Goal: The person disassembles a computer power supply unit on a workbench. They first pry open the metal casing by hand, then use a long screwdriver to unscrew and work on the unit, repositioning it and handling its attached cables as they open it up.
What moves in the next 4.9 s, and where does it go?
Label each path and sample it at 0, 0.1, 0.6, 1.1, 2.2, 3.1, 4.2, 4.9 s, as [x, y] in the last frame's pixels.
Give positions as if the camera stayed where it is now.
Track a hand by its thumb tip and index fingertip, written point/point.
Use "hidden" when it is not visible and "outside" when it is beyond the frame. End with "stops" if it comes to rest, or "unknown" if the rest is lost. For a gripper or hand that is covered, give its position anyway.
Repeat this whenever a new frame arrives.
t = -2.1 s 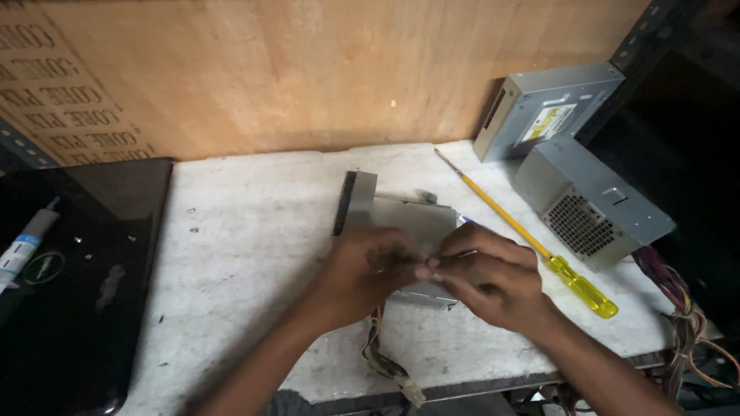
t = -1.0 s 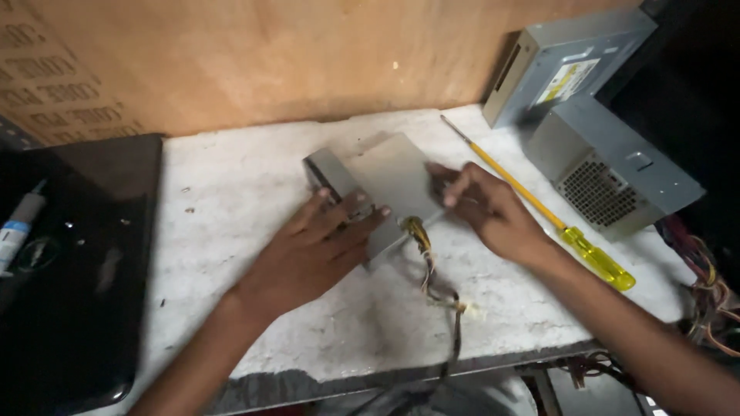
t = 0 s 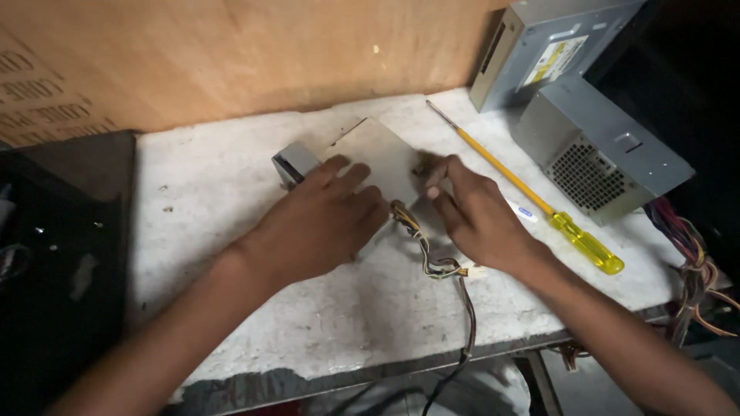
small gray L-shaped power supply with cable: [355, 179] [355, 179] [355, 181] [358, 181] [357, 180] [349, 173] [341, 170] [342, 169]
left hand: [355, 251]/[374, 211] [352, 246]/[376, 206] [344, 254]/[381, 204] [348, 251]/[369, 229] [351, 253]/[372, 219] [366, 230]/[377, 205] [364, 236]/[370, 185] [365, 237]/[370, 193]
right hand: [436, 200]/[434, 187] [435, 196]/[438, 186] [438, 195]/[441, 191] [394, 254]/[387, 250] [390, 246]/[388, 234] [394, 228]/[393, 214] [422, 246]/[417, 233] [399, 211]/[399, 208]

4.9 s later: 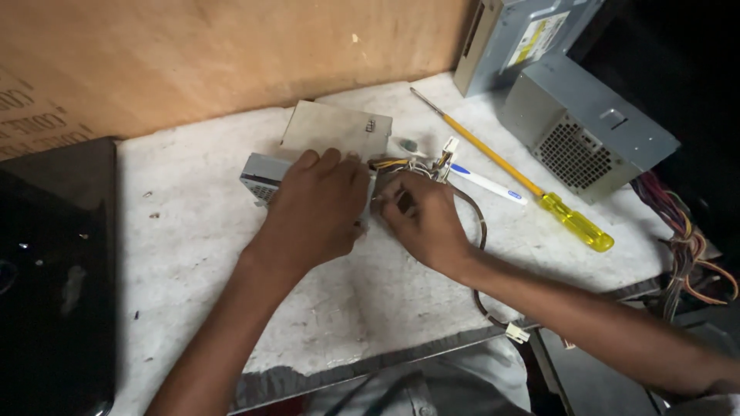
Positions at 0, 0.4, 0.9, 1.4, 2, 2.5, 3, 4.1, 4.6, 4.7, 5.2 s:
left hand: [356, 230]/[358, 185] [355, 231]/[359, 173] [358, 230]/[358, 177] [355, 216]/[360, 179] [357, 221]/[359, 186] [356, 214]/[361, 180] stops

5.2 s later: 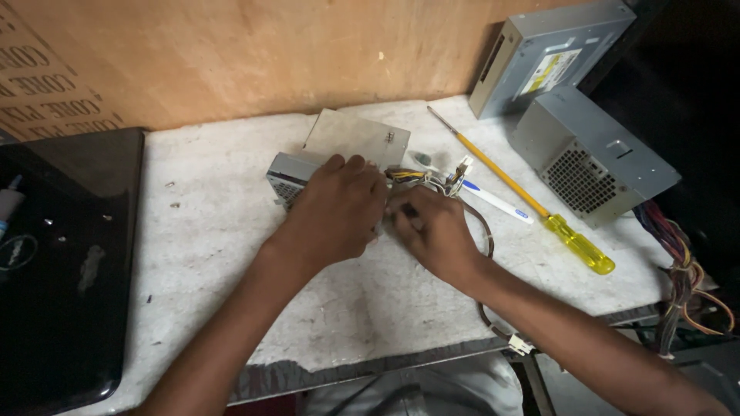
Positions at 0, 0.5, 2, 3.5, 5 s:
small gray L-shaped power supply with cable: [347, 171] [346, 172] [346, 172] [283, 184] [284, 185]
long yellow screwdriver: [519, 191] [519, 191] [519, 191] [536, 225] [472, 267]
left hand: [370, 222]/[374, 195] [367, 227]/[372, 194] [367, 228]/[372, 191] [300, 249]/[310, 193] [304, 257]/[310, 189]
right hand: [397, 213]/[393, 205] [397, 210]/[394, 206] [401, 223]/[396, 210] [628, 303]/[616, 268] [562, 311]/[560, 288]

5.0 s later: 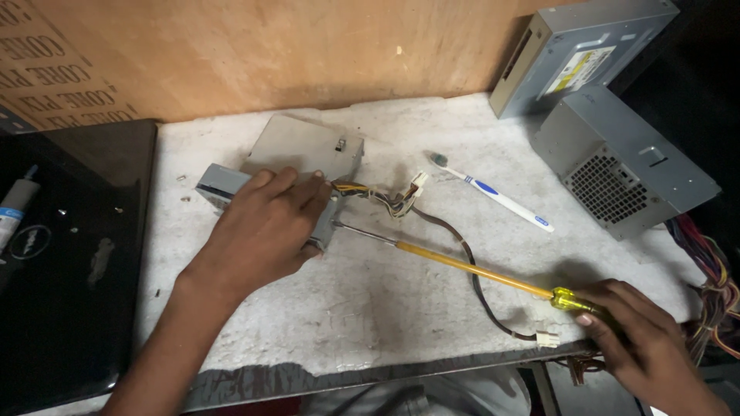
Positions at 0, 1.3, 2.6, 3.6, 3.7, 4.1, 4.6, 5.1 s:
left hand: [314, 256]/[321, 187] [315, 254]/[321, 187] [290, 167]/[249, 134] [250, 163]/[218, 128] [249, 163]/[218, 128] [247, 163]/[220, 136] stops
right hand: [579, 323]/[578, 299] [572, 308]/[571, 305] [575, 332]/[569, 328] [560, 319]/[569, 296] [552, 310]/[549, 298] [556, 321]/[567, 292] [561, 326]/[577, 310] [564, 320]/[564, 300]

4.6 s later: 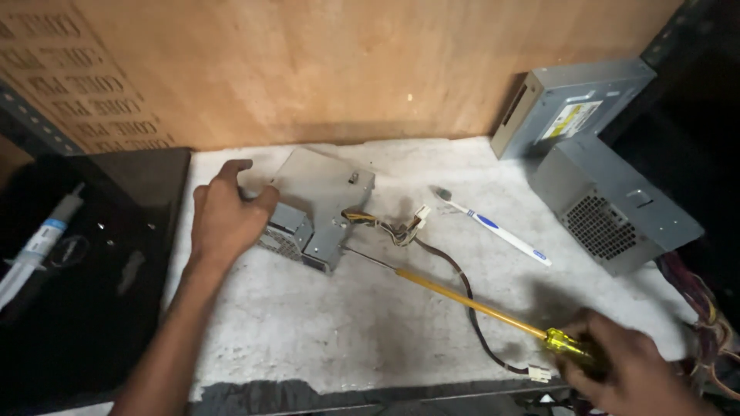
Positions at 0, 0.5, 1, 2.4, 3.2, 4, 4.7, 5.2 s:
left hand: [271, 191]/[248, 164] [269, 190]/[250, 164] [270, 192]/[252, 167] [266, 184]/[249, 174] [260, 182]/[264, 189] [255, 182]/[258, 180] [258, 185]/[259, 194] [253, 182]/[260, 189]
right hand: [564, 367]/[580, 350] [567, 360]/[566, 339] [564, 353]/[559, 342] [564, 355]/[571, 332] [580, 373]/[576, 335] [562, 352]/[560, 346] [564, 341]/[565, 345] [567, 365]/[575, 335]

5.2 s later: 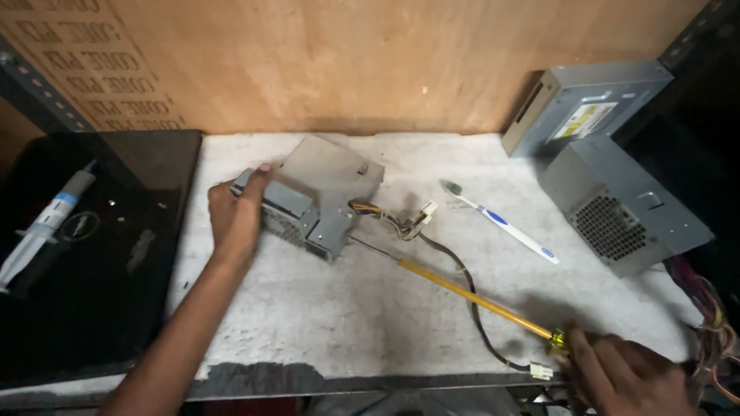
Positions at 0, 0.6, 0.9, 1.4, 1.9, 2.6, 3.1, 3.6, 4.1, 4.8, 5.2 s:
left hand: [264, 169]/[270, 176] [315, 196]/[300, 182] [329, 184]/[307, 194] [330, 184]/[310, 188] [238, 123]/[246, 128] [272, 159]/[289, 158] [271, 158]/[290, 158] [269, 162]/[290, 160] [266, 161]/[289, 161] [266, 164]/[288, 162] [267, 163]/[285, 168]
right hand: [567, 365]/[577, 336] [563, 362]/[564, 338] [568, 347]/[571, 322] [570, 333]/[575, 341] [566, 348]/[568, 319] [558, 343]/[553, 330] [556, 352]/[557, 325] [552, 351]/[553, 332] [540, 355]/[533, 328] [565, 343]/[568, 312] [551, 342]/[548, 340]

